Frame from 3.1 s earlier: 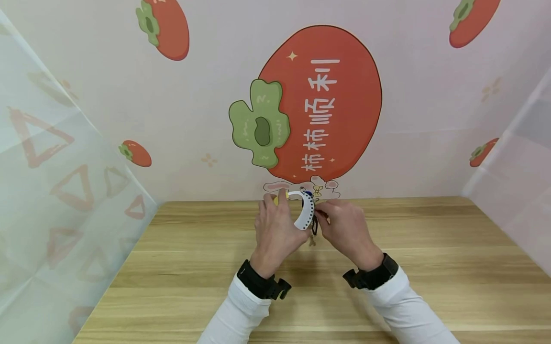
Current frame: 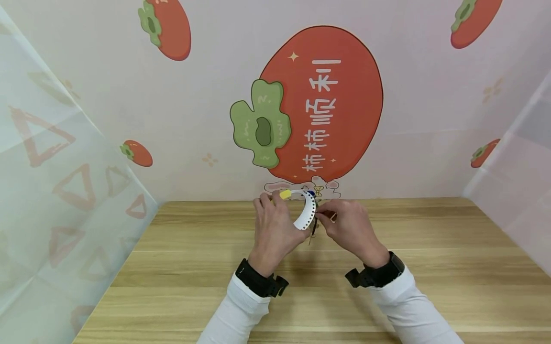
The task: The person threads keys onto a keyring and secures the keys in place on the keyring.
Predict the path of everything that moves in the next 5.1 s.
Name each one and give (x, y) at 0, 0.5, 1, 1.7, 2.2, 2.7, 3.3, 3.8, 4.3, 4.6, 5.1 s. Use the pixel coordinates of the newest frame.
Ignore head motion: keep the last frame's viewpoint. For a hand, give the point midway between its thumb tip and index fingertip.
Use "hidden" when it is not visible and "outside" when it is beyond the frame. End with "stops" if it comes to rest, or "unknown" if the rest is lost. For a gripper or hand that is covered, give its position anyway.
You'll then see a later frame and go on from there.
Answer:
metal keyring with yellow grip and tagged keys: (301, 211) (301, 210) (297, 209) (298, 216) (301, 222) (304, 233) (308, 238) (308, 230) (308, 222) (306, 218) (306, 212)
left hand: (291, 215) (289, 214) (281, 212) (281, 217) (286, 222) (292, 230) (300, 236) (292, 225) (287, 212) stops
right hand: (313, 216) (313, 216) (309, 220) (308, 229) (316, 218) (318, 216) (313, 224) (317, 219) (319, 215) (320, 214) (321, 210)

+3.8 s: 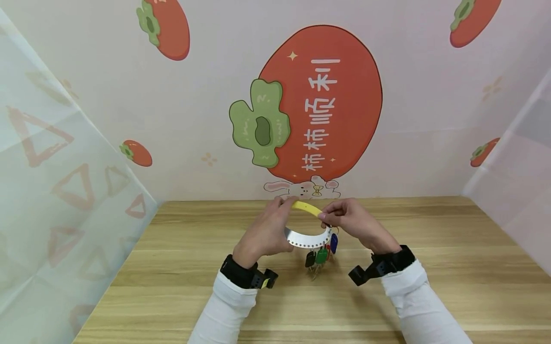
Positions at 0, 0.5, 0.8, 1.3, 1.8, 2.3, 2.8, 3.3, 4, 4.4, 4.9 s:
metal keyring with yellow grip and tagged keys: (307, 229) (307, 221) (305, 217) (306, 212) stops
left hand: (292, 224) (286, 211) (286, 208) (285, 208) (286, 201) (284, 201) (284, 203) (285, 203) (286, 199) stops
right hand: (316, 218) (318, 214) (319, 213) (321, 210) (320, 209) (319, 209) (319, 207) stops

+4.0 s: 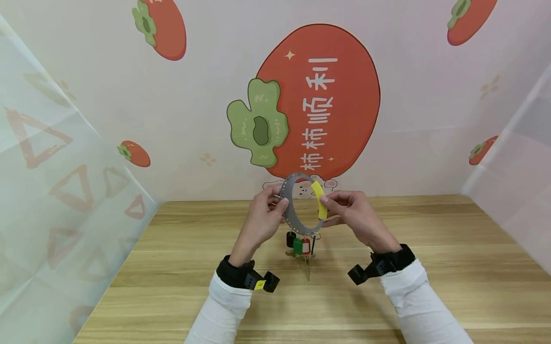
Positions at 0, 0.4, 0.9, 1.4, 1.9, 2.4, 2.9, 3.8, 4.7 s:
metal keyring with yellow grip and tagged keys: (303, 208) (305, 207) (304, 207) (304, 205) (303, 202) (306, 198) (306, 193) (307, 199) (309, 222)
left hand: (284, 199) (287, 197) (286, 196) (287, 196) (288, 196) (289, 196) (288, 193) (288, 198) (292, 226)
right hand: (316, 203) (318, 200) (318, 203) (318, 205) (317, 202) (319, 196) (322, 193) (322, 197) (323, 223)

